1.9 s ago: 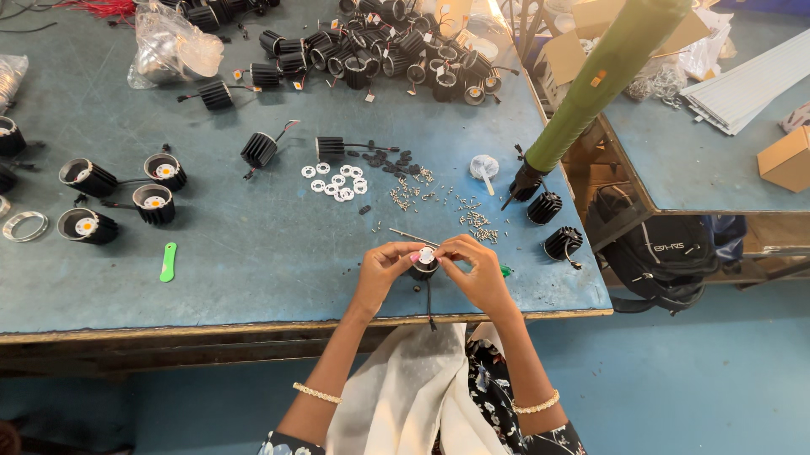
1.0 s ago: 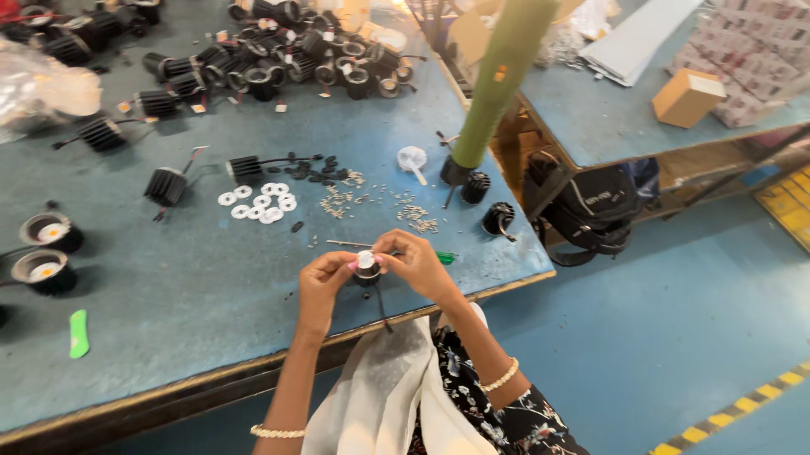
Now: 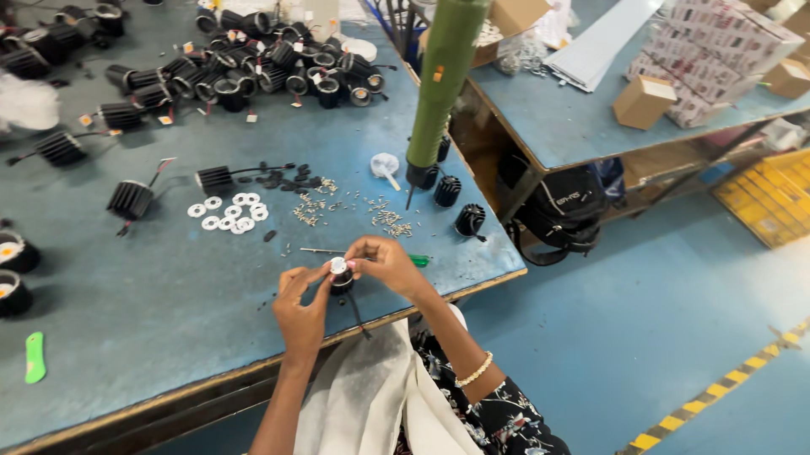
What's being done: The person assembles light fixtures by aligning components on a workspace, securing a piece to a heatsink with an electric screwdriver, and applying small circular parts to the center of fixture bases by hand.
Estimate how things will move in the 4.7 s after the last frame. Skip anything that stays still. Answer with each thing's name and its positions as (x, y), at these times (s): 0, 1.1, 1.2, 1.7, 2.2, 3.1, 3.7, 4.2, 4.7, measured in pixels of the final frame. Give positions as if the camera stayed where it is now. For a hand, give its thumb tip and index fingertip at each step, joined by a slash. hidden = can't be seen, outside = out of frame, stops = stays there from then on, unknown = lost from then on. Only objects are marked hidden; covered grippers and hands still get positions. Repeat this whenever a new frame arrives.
white round LED holder: (338, 265) (342, 268) (338, 268) (336, 267) (339, 268) (339, 269) (340, 278) (339, 280) (333, 291)
left hand: (333, 278)/(325, 263) (333, 274)/(325, 269) (328, 274)/(322, 271) (328, 274)/(322, 269) (334, 269)/(327, 270) (332, 279)/(324, 275) (344, 296)/(338, 277) (343, 304)/(336, 283) (346, 314)/(334, 292)
right hand: (351, 264)/(349, 259) (349, 266)/(351, 262) (344, 265)/(346, 264) (343, 260)/(343, 262) (345, 263)/(347, 263) (345, 264)/(346, 268) (347, 267)/(353, 271) (341, 270)/(352, 269) (368, 313)/(363, 299)

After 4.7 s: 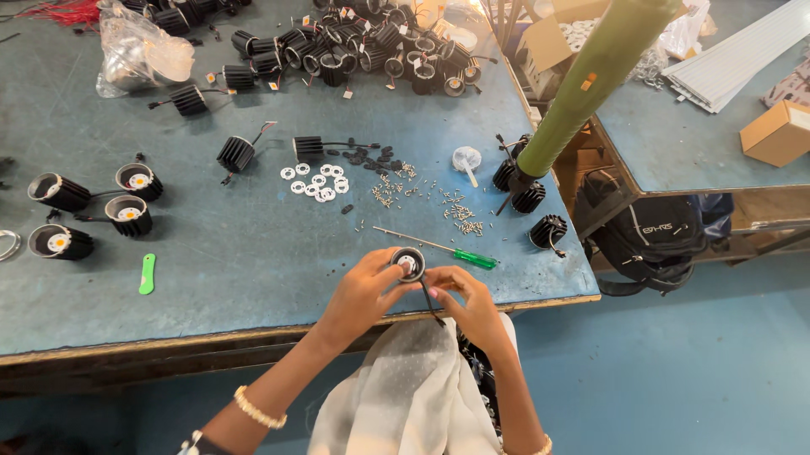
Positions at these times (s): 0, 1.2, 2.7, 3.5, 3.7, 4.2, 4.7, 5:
black finned heatsink housing: (408, 264) (419, 334) (439, 311) (447, 325) (453, 333) (421, 276) (418, 283) (420, 284)
white round LED holder: (406, 264) (414, 326) (438, 307) (443, 321) (446, 330) (417, 277) stops
left hand: (415, 288)/(407, 265) (429, 372)/(414, 331) (439, 340)/(431, 306) (453, 364)/(438, 319) (459, 370)/(440, 329) (424, 305)/(414, 276) (418, 301)/(414, 279) (420, 301)/(418, 282)
right hand: (433, 293)/(430, 278) (457, 362)/(444, 355) (440, 322)/(431, 302) (457, 339)/(445, 323) (463, 341)/(448, 328) (413, 311)/(417, 259) (410, 305)/(408, 268) (410, 305)/(412, 273)

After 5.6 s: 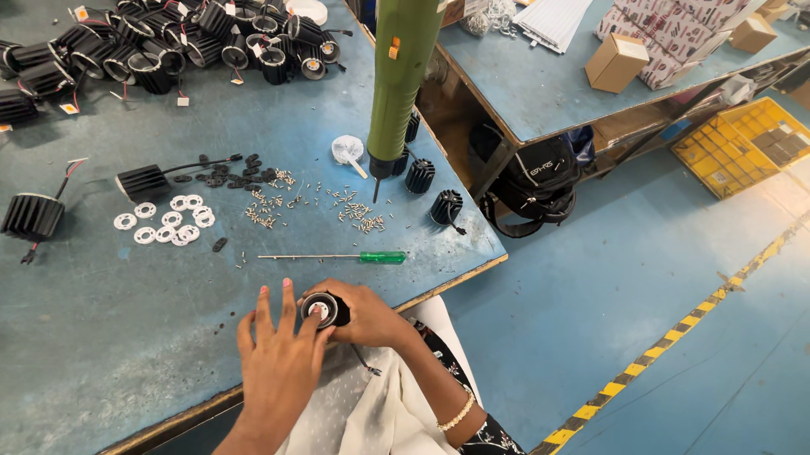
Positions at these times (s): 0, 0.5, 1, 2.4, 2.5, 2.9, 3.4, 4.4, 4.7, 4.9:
black finned heatsink housing: (324, 310) (327, 318) (327, 320) (331, 323) (333, 323) (338, 325) (335, 325) (340, 327) stops
white round LED holder: (319, 311) (319, 322) (318, 321) (321, 321) (323, 322) (327, 324) (324, 323) (327, 324) stops
left hand: (327, 331)/(313, 306) (325, 342)/(318, 322) (324, 347)/(314, 320) (326, 342)/(311, 326) (328, 345)/(313, 331) (329, 345)/(323, 325) (327, 347)/(318, 325) (320, 341)/(311, 336) (327, 343)/(318, 331) (326, 350)/(318, 329)
right hand: (319, 339)/(307, 300) (315, 348)/(314, 307) (321, 346)/(312, 308) (323, 353)/(317, 310) (323, 354)/(318, 310) (329, 356)/(315, 312) (328, 354)/(321, 310) (337, 357)/(321, 313) stops

